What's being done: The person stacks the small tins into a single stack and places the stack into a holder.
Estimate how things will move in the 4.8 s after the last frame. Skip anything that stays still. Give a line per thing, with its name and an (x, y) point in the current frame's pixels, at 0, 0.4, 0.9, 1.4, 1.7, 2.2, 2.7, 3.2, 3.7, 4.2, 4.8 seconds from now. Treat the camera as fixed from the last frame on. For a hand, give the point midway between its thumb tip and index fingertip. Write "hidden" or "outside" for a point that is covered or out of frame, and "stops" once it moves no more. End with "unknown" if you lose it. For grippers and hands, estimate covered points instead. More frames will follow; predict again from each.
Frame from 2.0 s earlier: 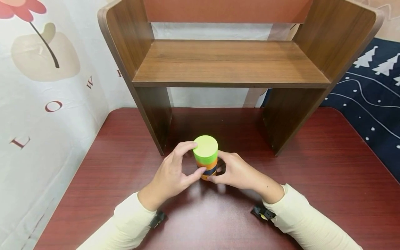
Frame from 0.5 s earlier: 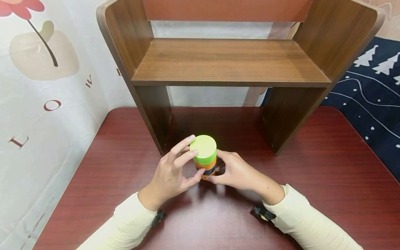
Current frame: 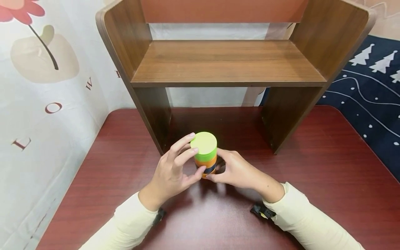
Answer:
stack of green, orange and blue tins: (206, 156) (209, 153) (210, 152) (213, 152) (216, 151) (217, 149) (218, 147) (219, 145) (217, 142) (217, 137) (221, 131)
left hand: (194, 157) (198, 155) (198, 155) (202, 154) (204, 154) (205, 152) (205, 149) (206, 145) (203, 141) (204, 134) (209, 128)
right hand: (200, 169) (203, 167) (205, 166) (207, 166) (209, 166) (211, 166) (212, 164) (213, 163) (213, 161) (214, 157) (216, 152)

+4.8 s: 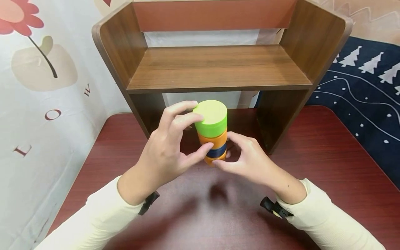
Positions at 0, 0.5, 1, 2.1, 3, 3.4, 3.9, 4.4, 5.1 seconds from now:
stack of green, orange and blue tins: (212, 133) (213, 128) (214, 123) (214, 104) (215, 90) (215, 84) (218, 76) (221, 68) (222, 54)
left hand: (200, 130) (199, 123) (199, 117) (201, 96) (202, 80) (203, 71) (207, 61) (210, 51) (213, 34)
right hand: (209, 153) (210, 149) (210, 143) (212, 130) (211, 119) (211, 114) (214, 109) (216, 101) (216, 90)

